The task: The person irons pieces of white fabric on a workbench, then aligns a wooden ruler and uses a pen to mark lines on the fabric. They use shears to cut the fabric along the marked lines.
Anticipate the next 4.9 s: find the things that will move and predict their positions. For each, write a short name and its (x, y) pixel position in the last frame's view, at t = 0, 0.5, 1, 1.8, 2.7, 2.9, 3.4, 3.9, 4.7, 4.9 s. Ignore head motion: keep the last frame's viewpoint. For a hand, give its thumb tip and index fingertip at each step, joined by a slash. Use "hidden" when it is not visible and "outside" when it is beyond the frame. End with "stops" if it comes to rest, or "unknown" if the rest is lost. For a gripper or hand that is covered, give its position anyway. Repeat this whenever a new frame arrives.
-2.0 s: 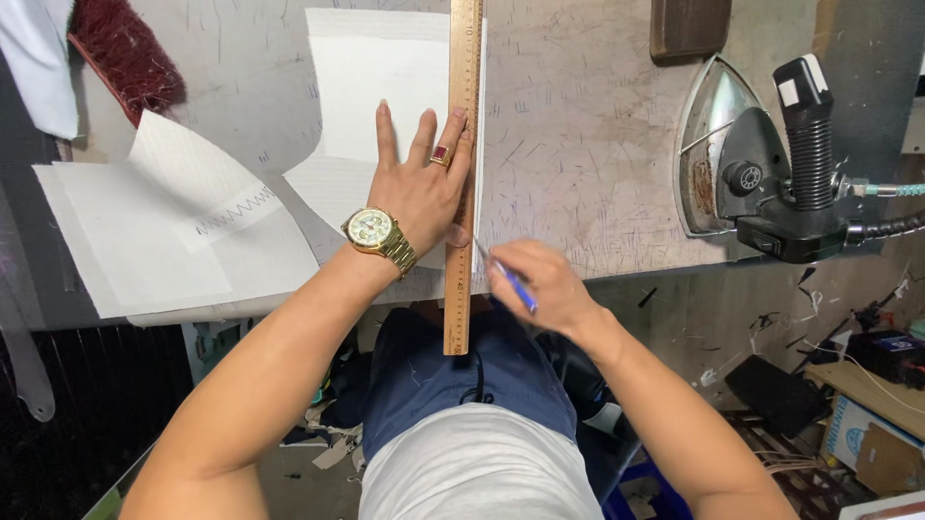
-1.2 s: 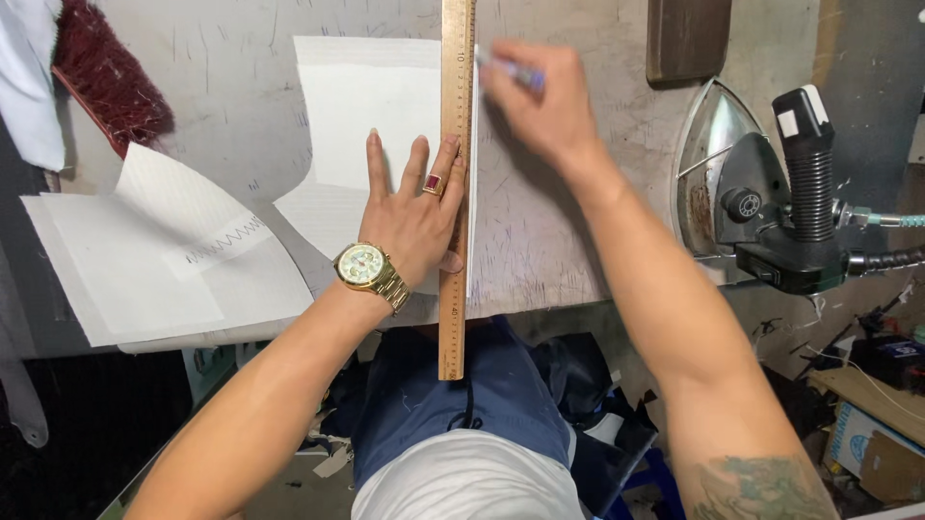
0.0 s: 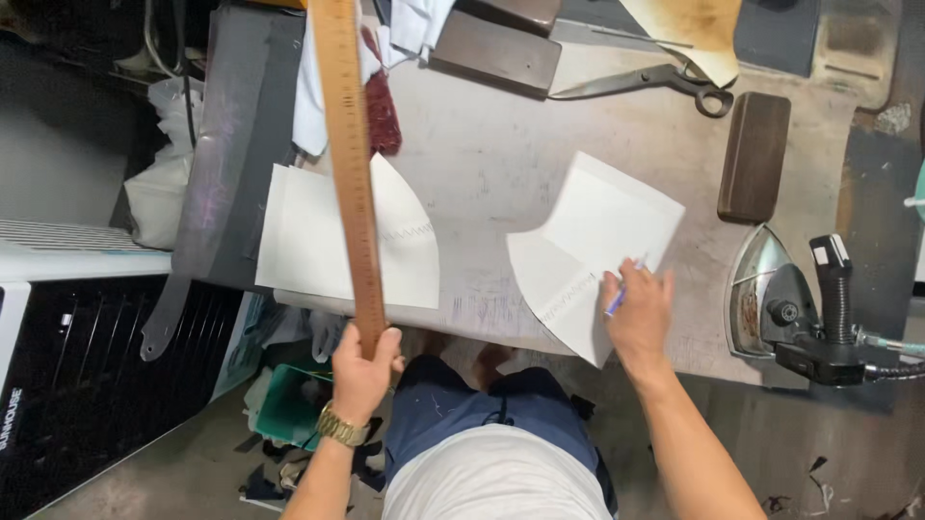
wooden ruler: (351, 166) (242, 155) (364, 147) (474, 233) stops
blue pen: (622, 292) (486, 173) (431, 244) (530, 308) stops
white fabric piece with zigzag stitching: (596, 253) (620, 253) stops
white fabric piece with zigzag stitching: (344, 235) (408, 228) (437, 212) (423, 213) stops
left hand: (394, 331)/(388, 331) (291, 307)/(291, 316) (394, 290)/(388, 290) (489, 273)/(478, 223) (490, 268)/(486, 217) stops
right hand: (605, 275)/(616, 269) (502, 189)/(488, 183) (412, 237)/(422, 225) (483, 339)/(520, 288) (481, 343)/(517, 291) stops

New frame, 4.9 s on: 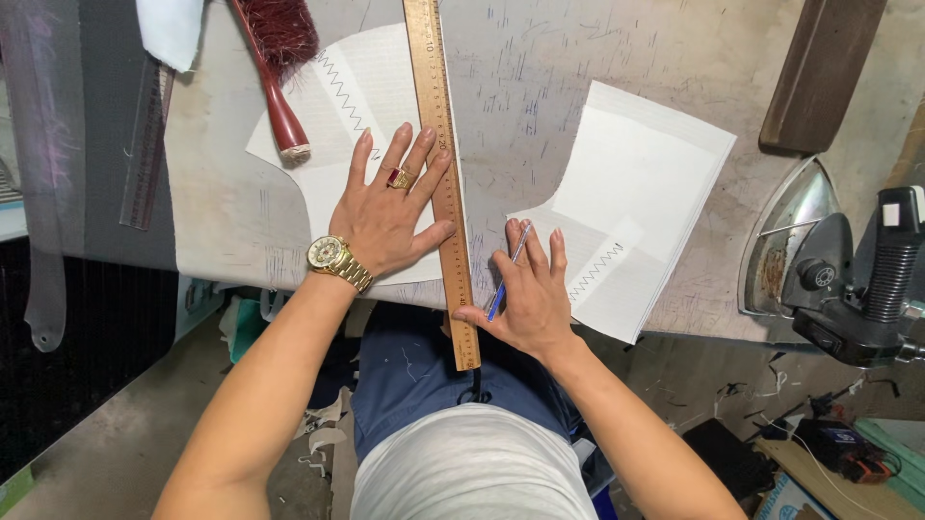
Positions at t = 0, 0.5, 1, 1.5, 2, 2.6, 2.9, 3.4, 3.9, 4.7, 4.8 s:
blue pen: (506, 274) (505, 275) (519, 242) (506, 281) (497, 127) (479, 48) outside (534, 347) (494, 297) stops
left hand: (457, 226)/(451, 153) (465, 246)/(448, 153) (467, 254)/(443, 153) (468, 252)/(443, 154) (465, 254)/(443, 156) (464, 253)/(443, 160) (462, 260)/(446, 157) (467, 249)/(442, 153) (453, 234)/(442, 151) stops
right hand: (452, 314)/(491, 257) (449, 317)/(490, 257) (488, 240)/(487, 228) (482, 275)/(472, 263) (466, 142)/(461, 143) (453, 76)/(447, 94) outside/(444, 18) (505, 328)/(496, 318) (456, 317)/(481, 277) stops

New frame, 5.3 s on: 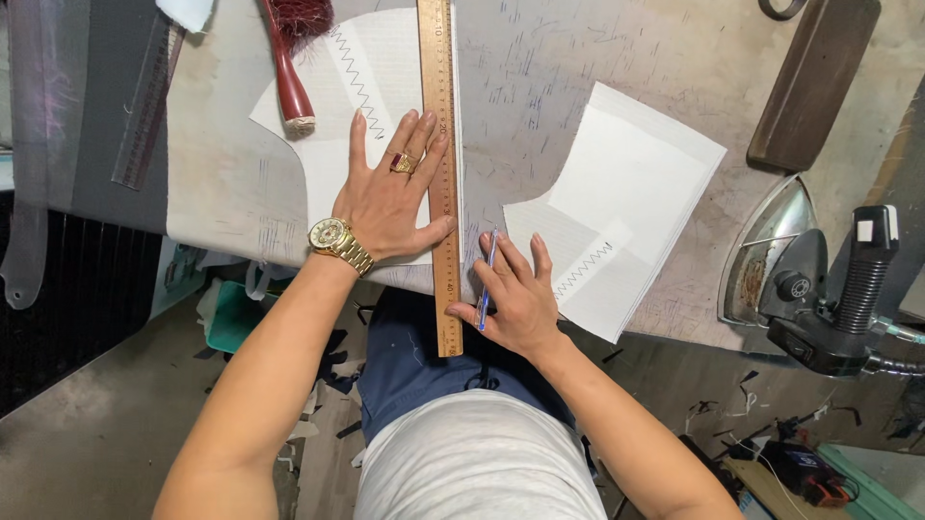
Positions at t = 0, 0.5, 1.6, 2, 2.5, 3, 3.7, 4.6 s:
wooden ruler: (442, 157) (442, 158) (441, 157) (441, 157) (439, 150) (433, 144) (420, 146) (114, 44)
blue pen: (487, 285) (486, 285) (486, 283) (519, 264) (496, 294) outside (576, 326) (535, 89)
large dark tailor's shears: (781, 7) (781, 7) (781, 7) (781, 7) (781, 7) (781, 7) (781, 7) outside
left hand: (454, 220)/(448, 136) (453, 219)/(449, 135) (452, 220)/(448, 135) (454, 221)/(448, 137) (453, 218)/(449, 135) (453, 223)/(446, 140) (393, 255)/(403, 218) (190, 187)/(164, 155)
right hand: (445, 305)/(474, 263) (445, 307)/(474, 263) (445, 306)/(473, 264) (493, 256)/(487, 243) (475, 291)/(469, 282) outside (554, 320)/(551, 298) (785, 1)/outside

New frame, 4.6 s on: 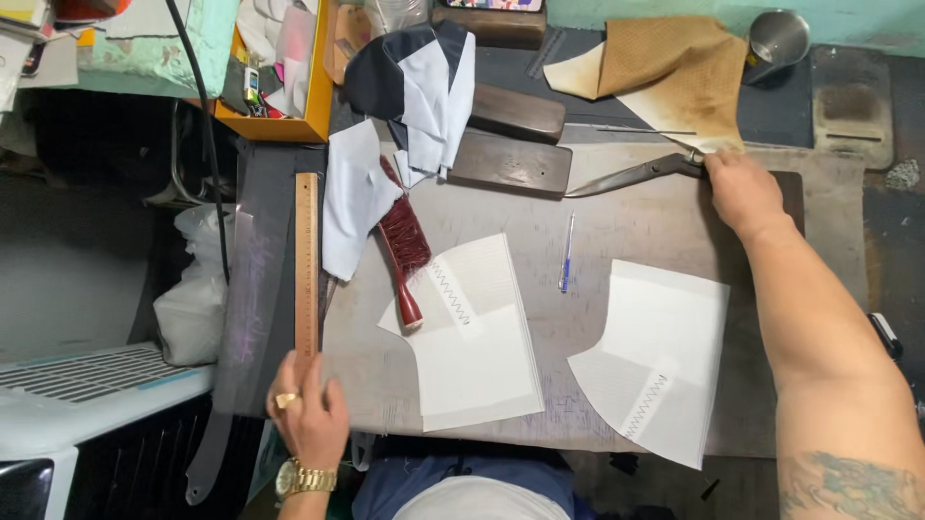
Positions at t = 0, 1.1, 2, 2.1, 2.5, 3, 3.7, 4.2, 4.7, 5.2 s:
wooden ruler: (306, 296) (303, 326) stops
large dark tailor's shears: (662, 168) (638, 305) (575, 514) (582, 511) (574, 492) (569, 489) (567, 487) (566, 487) (567, 488) (565, 472)
left hand: (334, 378)/(320, 357) (452, 382)/(450, 354) (526, 413)/(528, 386) (536, 408)/(536, 402) (546, 413)/(540, 411) (542, 414)/(541, 415) (541, 416)/(542, 416) (541, 417)/(542, 414) (541, 416)/(541, 414) (491, 346)/(483, 304)
right hand: (727, 179)/(709, 159) (636, 363)/(666, 319) outside outside outside outside outside outside outside outside

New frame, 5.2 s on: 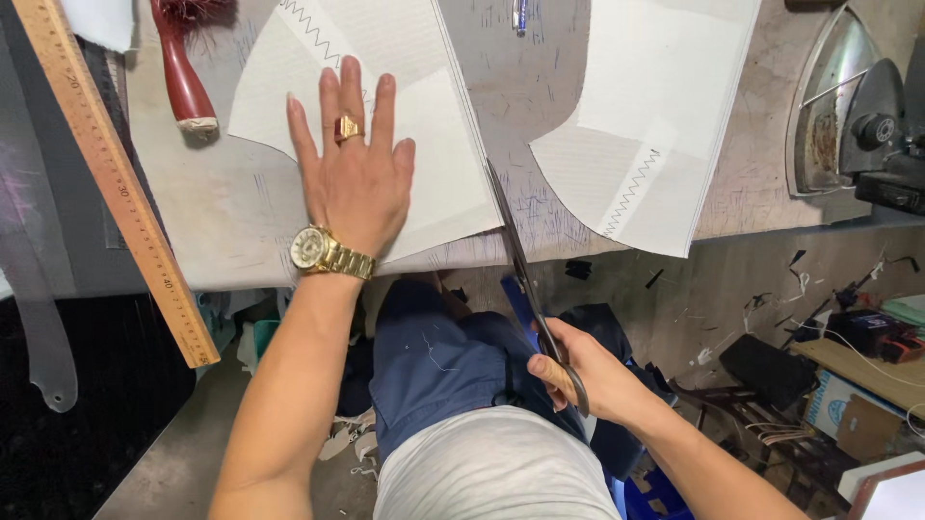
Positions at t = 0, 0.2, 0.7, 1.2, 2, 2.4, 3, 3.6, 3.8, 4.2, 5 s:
large dark tailor's shears: (530, 289) (518, 267) (515, 259) (513, 250) (504, 225) (492, 183) (490, 178) (475, 129) (476, 127) (474, 114) (468, 99)
right hand: (530, 361)/(524, 352) (513, 342)/(509, 326) (502, 334)/(505, 319) (508, 326)/(505, 318) (483, 292)/(499, 286) (476, 257)/(487, 260) (467, 251)/(491, 258) (455, 198)/(472, 212) (456, 199)/(474, 215) (456, 188)/(474, 206) (451, 173)/(469, 195)

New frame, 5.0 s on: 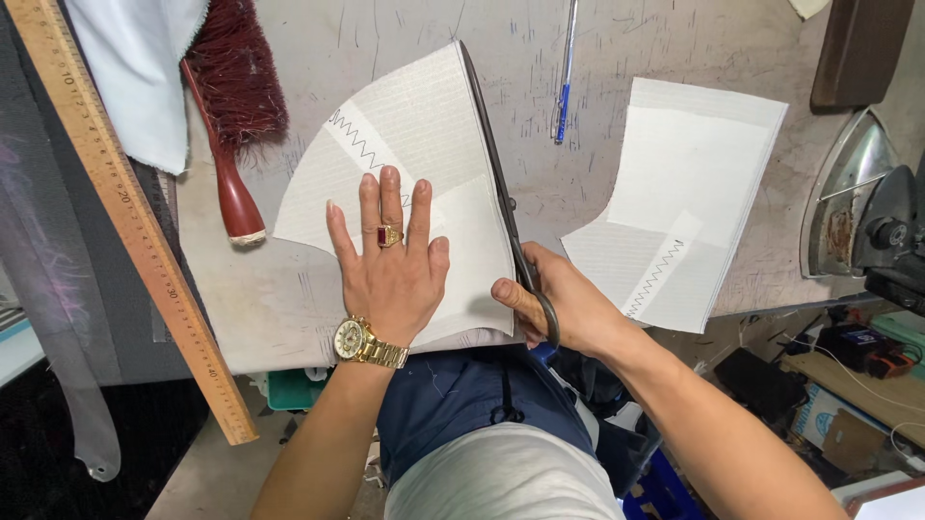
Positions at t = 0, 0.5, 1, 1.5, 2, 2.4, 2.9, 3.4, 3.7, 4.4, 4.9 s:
white fabric piece with zigzag stitching: (681, 205) (681, 205) (681, 205) (674, 201) (595, 141) (591, 169) (604, 189) stops
large dark tailor's shears: (507, 205) (510, 198) (629, 276) (672, 336) (667, 331) (696, 368) (680, 337) stops
left hand: (441, 238)/(426, 180) (437, 234)/(424, 179) (524, 289)/(540, 246) (635, 274)/(672, 238) (567, 228)/(567, 170) (583, 254)/(590, 210) stops
right hand: (492, 283)/(504, 291) (498, 271)/(501, 284) (628, 363)/(588, 329) (648, 408)/(619, 373) (654, 385)/(636, 369) (721, 438)/(687, 420) (695, 411)/(673, 381) (691, 410)/(675, 381) stops

